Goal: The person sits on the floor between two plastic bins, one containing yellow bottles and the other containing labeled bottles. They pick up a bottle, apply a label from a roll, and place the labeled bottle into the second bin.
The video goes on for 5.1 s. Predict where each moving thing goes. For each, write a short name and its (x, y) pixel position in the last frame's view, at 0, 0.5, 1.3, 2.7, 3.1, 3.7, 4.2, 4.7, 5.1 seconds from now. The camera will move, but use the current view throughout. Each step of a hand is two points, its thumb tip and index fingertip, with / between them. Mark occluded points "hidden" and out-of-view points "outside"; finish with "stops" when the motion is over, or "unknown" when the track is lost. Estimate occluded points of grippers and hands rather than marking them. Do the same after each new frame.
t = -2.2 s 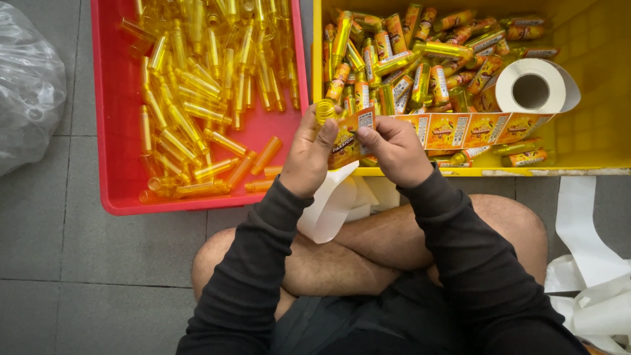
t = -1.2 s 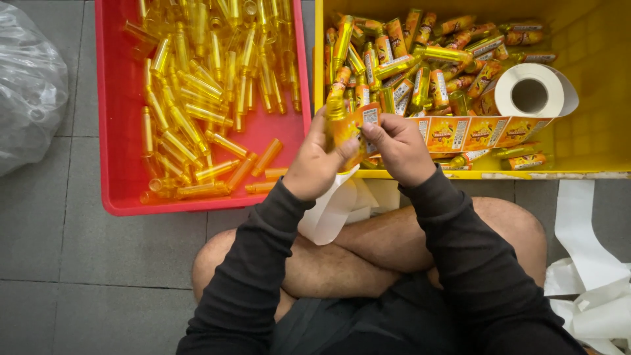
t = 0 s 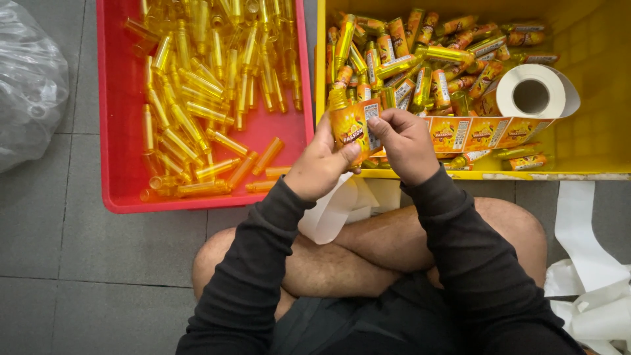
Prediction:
yellow plastic bottle: (344, 128) (340, 126) (343, 128) (327, 115) (313, 113) (303, 114) (317, 118) (346, 123) (410, 71)
orange sticker label: (357, 130) (353, 134) (352, 131) (329, 118) (315, 117) (304, 120) (317, 120) (343, 129) (410, 71)
left hand: (356, 146)/(348, 107) (340, 124)/(347, 118) (352, 158)/(348, 117) (339, 131)/(337, 105) (318, 118)/(303, 93) (315, 96)/(319, 109) (337, 123)/(312, 96) (361, 141)/(350, 102) (357, 159)/(346, 113)
right hand: (375, 121)/(373, 131) (367, 124)/(367, 136) (367, 125)/(366, 139) (362, 125)/(357, 129) (362, 125)/(359, 129) (354, 134)/(350, 136) (354, 137)/(351, 138) (352, 137)/(355, 113) (400, 93)/(415, 73)

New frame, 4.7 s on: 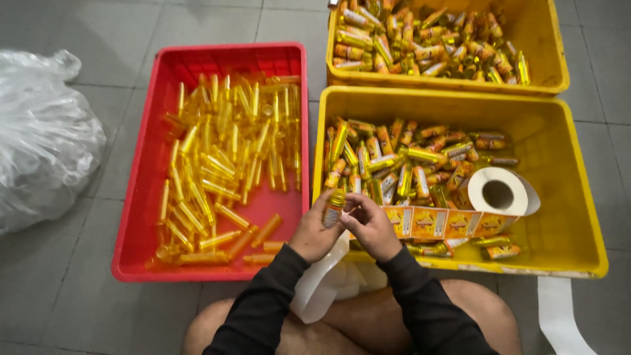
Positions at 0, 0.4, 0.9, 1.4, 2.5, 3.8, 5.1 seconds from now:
yellow plastic bottle: (334, 209) (387, 172) (360, 108) stops
roll of orange labels with trailing backing strip: (497, 194) (497, 194) (497, 194) (497, 194) (497, 194) (497, 194) (499, 168)
orange sticker label: (332, 214) (387, 172) (357, 108) stops
orange sticker label: hidden (361, 222) (361, 222) (359, 218) (367, 211) (360, 218) hidden
left hand: (349, 223)/(339, 189) (346, 238)/(337, 198) (343, 234)/(338, 202) (339, 243)/(337, 209) (325, 234)/(323, 219) (347, 232)/(334, 190) (363, 251)/(360, 245)
right hand: (342, 218)/(345, 198) (381, 185)/(392, 169) (372, 194)/(369, 175) (365, 209)/(354, 191) (380, 208)/(381, 207) (379, 211)/(376, 212) (475, 166)/(496, 147)

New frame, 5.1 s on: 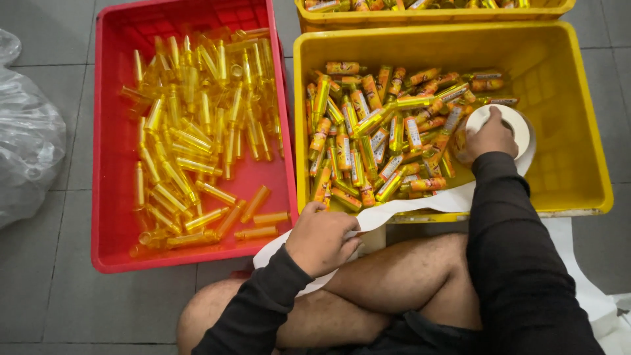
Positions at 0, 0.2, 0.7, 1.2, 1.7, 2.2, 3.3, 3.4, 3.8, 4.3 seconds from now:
roll of orange labels with trailing backing strip: (497, 132) (498, 132) (492, 134) (489, 136) (488, 135) (495, 154) (486, 158) stops
orange sticker label: hidden hidden hidden (335, 314) (340, 293) (339, 268) (337, 188) (339, 186) (342, 194) (368, 184)
left hand: (355, 240)/(351, 234) (345, 240)/(342, 229) (338, 247)/(333, 236) (325, 327)/(327, 324) (326, 305)/(330, 295) (331, 267)/(329, 256) (327, 211)/(326, 198) (326, 210)/(328, 195) (326, 213)/(332, 197) (317, 214)/(325, 189)
right hand: (471, 132)/(493, 108) (461, 155)/(493, 117) (458, 150)/(483, 116) (454, 161)/(472, 119) (464, 156)/(481, 117) (447, 124)/(472, 110) (331, 217)/(338, 196) (335, 214)/(342, 191) (337, 211)/(339, 192) (370, 174)/(366, 175)

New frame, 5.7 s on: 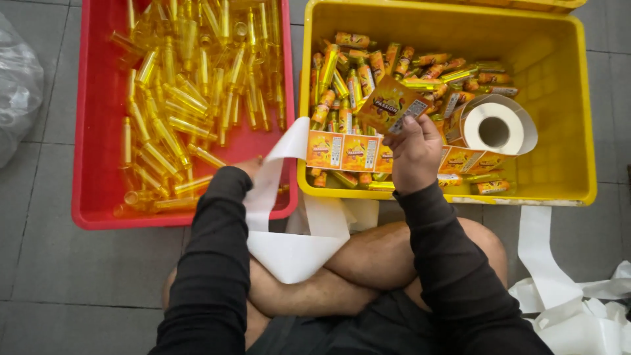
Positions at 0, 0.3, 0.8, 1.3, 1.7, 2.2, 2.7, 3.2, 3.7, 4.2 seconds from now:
yellow plastic bottle: (245, 171) (245, 171) (245, 171) (245, 171) (255, 168) (290, 100) (299, 118) (314, 128) (311, 132) (311, 134)
orange sticker label: (393, 106) (393, 107) (404, 100) (405, 97) (400, 99) (386, 112) (367, 131) (365, 140) (367, 135) (358, 141)
left hand: (263, 167)/(255, 161) (268, 160)/(266, 169) (322, 243)/(324, 220) (243, 165)/(231, 161) (255, 173)/(251, 167) (288, 131)/(261, 128) (287, 133)/(295, 112) (302, 141)/(298, 111) (307, 143)/(299, 111) (310, 146)/(300, 110)
right hand: (410, 115)/(402, 113) (410, 113)/(402, 111) (418, 109)/(413, 106) (417, 117)/(415, 109) (412, 118)/(410, 108) (392, 119)/(397, 111) (368, 144)/(377, 125) (366, 147)/(368, 128) (367, 147)/(369, 131) (353, 156)/(356, 137)

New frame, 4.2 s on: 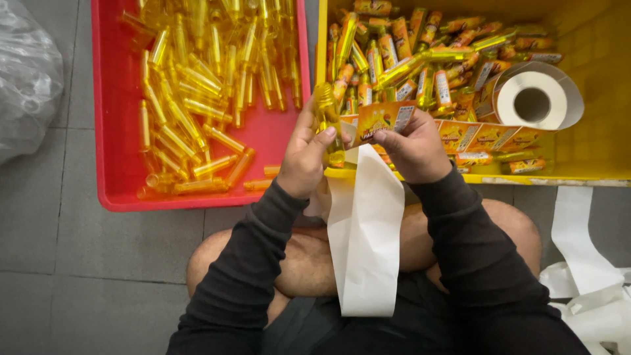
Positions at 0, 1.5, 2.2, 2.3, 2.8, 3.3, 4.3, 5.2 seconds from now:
orange sticker label: (383, 122) (366, 138) (366, 139) (365, 139) (362, 136) (362, 131) (354, 137) (353, 136)
left hand: (330, 128)/(319, 89) (336, 139)/(330, 97) (339, 141)/(331, 96) (339, 141)/(332, 96) (345, 145)/(332, 98) (360, 155)/(329, 92) (316, 123)/(325, 102) (336, 135)/(336, 113)
right hand: (377, 139)/(381, 117) (360, 141)/(363, 134) (360, 141)/(362, 133) (358, 141)/(361, 132) (355, 139)/(359, 132) (360, 131)/(364, 123) (365, 130)/(369, 136) (364, 125)/(363, 131)

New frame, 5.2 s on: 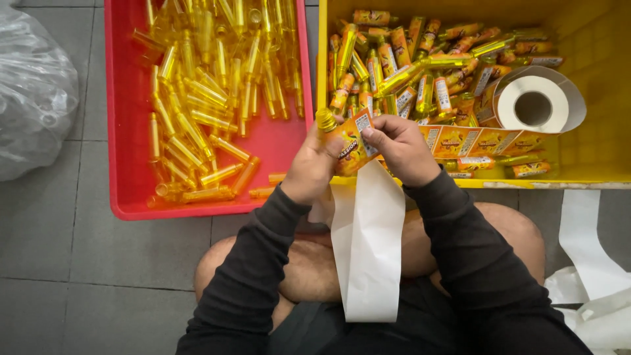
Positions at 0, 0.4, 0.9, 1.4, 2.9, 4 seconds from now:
yellow plastic bottle: (336, 141) (346, 139) (350, 137) (343, 133) (381, 47) (381, 47)
orange sticker label: (354, 142) (354, 141) (354, 137) (346, 136) (381, 47) (381, 47)
left hand: (337, 141)/(336, 120) (354, 156)/(345, 119) (352, 152)/(340, 115) (352, 151)/(344, 122) (358, 173)/(367, 148) (354, 176)/(358, 160)
right hand: (364, 131)/(363, 137) (365, 129)/(366, 137) (362, 133)/(368, 145) (347, 144)/(358, 140) (374, 129)/(374, 109) (356, 162)/(368, 151)

